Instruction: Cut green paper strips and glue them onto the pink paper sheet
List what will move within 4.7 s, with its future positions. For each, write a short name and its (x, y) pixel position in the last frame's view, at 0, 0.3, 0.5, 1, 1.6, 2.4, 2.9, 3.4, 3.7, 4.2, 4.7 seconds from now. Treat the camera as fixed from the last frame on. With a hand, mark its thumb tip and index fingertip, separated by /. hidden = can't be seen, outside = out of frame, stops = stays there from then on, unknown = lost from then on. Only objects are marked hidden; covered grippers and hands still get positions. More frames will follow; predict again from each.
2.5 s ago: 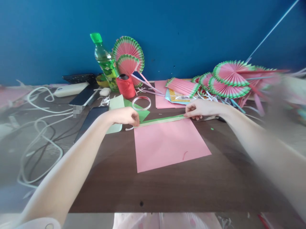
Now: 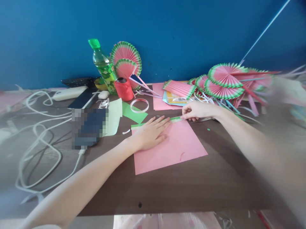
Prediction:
long green border strip: (157, 122) (157, 122) (157, 121) (157, 122) (157, 122) (156, 122) (156, 122) (156, 123) (158, 122) (162, 120) (164, 120)
right hand: (181, 119)/(186, 119) (180, 120)/(189, 120) (182, 120)/(189, 120) (184, 120)/(189, 119) (189, 118)/(189, 120) (190, 118)/(188, 119) (187, 119)/(188, 119) (189, 116)/(191, 115) (193, 102)/(194, 106) (189, 104)/(191, 107) (185, 121)/(199, 117)

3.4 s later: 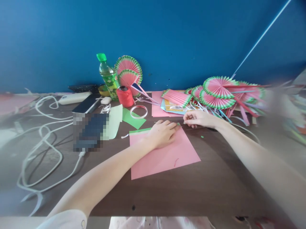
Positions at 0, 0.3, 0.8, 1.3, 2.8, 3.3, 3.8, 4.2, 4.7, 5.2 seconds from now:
pink paper sheet: (162, 149) (163, 148) (163, 147) (163, 146) (161, 136) stops
long green border strip: (154, 128) (156, 128) (159, 126) (160, 127) (159, 118) stops
bright green paper piece: (133, 120) (133, 120) (133, 120) (133, 120) (131, 118) (128, 104) (118, 90) (136, 97) (142, 119) (142, 111)
black-handled scissors: (202, 127) (202, 127) (202, 127) (202, 127) (202, 127) (202, 127) (202, 125) (202, 124) (200, 119) (195, 121)
left hand: (175, 134)/(179, 128) (175, 134)/(181, 127) (157, 118)/(156, 118) (141, 133)/(132, 127) (130, 124)/(132, 117) (124, 109)/(127, 103) (116, 93)/(116, 83) (127, 94)/(128, 87) (136, 114)/(136, 109) (136, 107)/(135, 101)
right hand: (184, 123)/(186, 123) (189, 110)/(189, 114) (184, 113)/(187, 116) (181, 128)/(194, 125) (183, 119)/(190, 122) (189, 113)/(192, 116) unknown

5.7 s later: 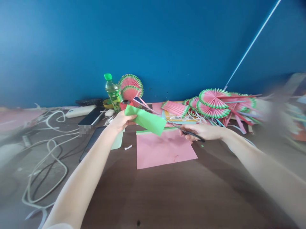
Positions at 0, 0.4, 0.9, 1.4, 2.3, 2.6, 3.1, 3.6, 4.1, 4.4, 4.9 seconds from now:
bright green paper piece: (147, 120) (150, 121) (150, 122) (151, 122) (151, 122) (151, 122) (151, 122) (157, 127) (159, 128) (160, 129) (166, 135)
black-handled scissors: (185, 131) (182, 133) (182, 133) (182, 134) (182, 134) (181, 133) (181, 133) (180, 134) stops
left hand: (139, 116)/(137, 112) (142, 117)/(141, 113) (142, 118)/(141, 113) (142, 118)/(141, 113) (142, 119)/(142, 114) (143, 119)/(142, 114) (143, 119)/(142, 114) (149, 122)/(147, 118) (150, 123)/(148, 117) (151, 124)/(150, 118) (157, 129)/(156, 123)
right hand: (184, 138)/(182, 137) (179, 139)/(178, 137) (179, 138)/(177, 136) (179, 140)/(176, 137) (179, 139)/(178, 137) (179, 139)/(180, 138) (179, 140)/(182, 138) stops

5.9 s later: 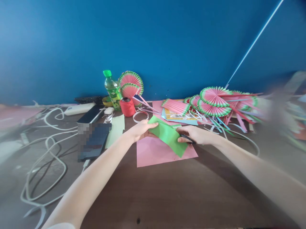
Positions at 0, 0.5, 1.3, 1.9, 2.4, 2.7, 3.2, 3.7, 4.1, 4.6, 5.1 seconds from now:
bright green paper piece: (169, 135) (170, 140) (169, 139) (149, 126) (142, 136) (147, 142) (148, 147) stops
left hand: (160, 124)/(159, 123) (167, 131)/(168, 131) (165, 129)/(164, 130) (143, 118)/(142, 114) (151, 120)/(149, 116) (158, 127)/(156, 126) (161, 132)/(157, 131) stops
right hand: (177, 141)/(178, 140) (176, 142)/(174, 141) (176, 139)/(175, 139) (177, 134)/(179, 135) (177, 136)/(178, 136) (176, 139)/(178, 138) (176, 142)/(177, 140) stops

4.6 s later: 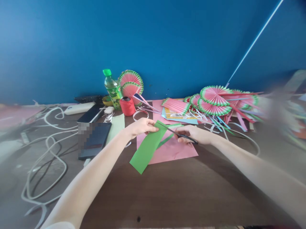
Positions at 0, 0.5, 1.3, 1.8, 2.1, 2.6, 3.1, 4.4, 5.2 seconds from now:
bright green paper piece: (148, 147) (149, 148) (149, 148) (149, 147) (138, 142) (134, 139) (137, 142) stops
black-handled scissors: (178, 134) (178, 134) (178, 133) (179, 133) (182, 135) (184, 138) (182, 142) stops
short green paper strip: hidden hidden hidden hidden hidden (156, 135) (158, 140) stops
left hand: (161, 131)/(158, 132) (161, 130)/(159, 131) (161, 128)/(159, 130) (161, 126)/(158, 129) (156, 128)/(150, 131) (153, 133)/(148, 137) (155, 138)/(149, 141) (155, 139)/(154, 141) (154, 138)/(155, 141)
right hand: (176, 141)/(178, 141) (176, 141)/(179, 140) (176, 142)/(182, 140) (176, 141)/(180, 140) (180, 142)/(182, 141) (184, 145)/(184, 145) (184, 152)/(182, 150) stops

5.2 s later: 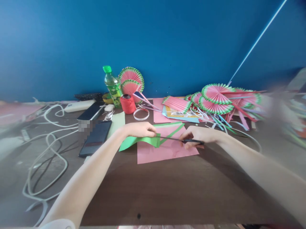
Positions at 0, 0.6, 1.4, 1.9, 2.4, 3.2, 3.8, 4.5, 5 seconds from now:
bright green paper piece: (137, 140) (137, 140) (130, 120) stops
black-handled scissors: (182, 140) (182, 140) (184, 133) (183, 133) (196, 119) (202, 130) stops
short green paper strip: (158, 139) (159, 139) (161, 132) (161, 132) (156, 129) (145, 136) (145, 135) (142, 134) (143, 136)
left hand: (155, 136)/(156, 139) (155, 136)/(155, 139) (127, 109)/(128, 98) (161, 131)/(162, 126) (155, 129)/(153, 126) (144, 135)/(144, 134) (144, 135)/(144, 134) (141, 133)/(141, 133) (137, 136)/(137, 137)
right hand: (185, 150)/(182, 148) (186, 149)/(183, 148) (183, 142)/(182, 141) (183, 141)/(181, 140) (198, 129)/(197, 121) (166, 147)/(160, 140) (163, 146)/(156, 135) stops

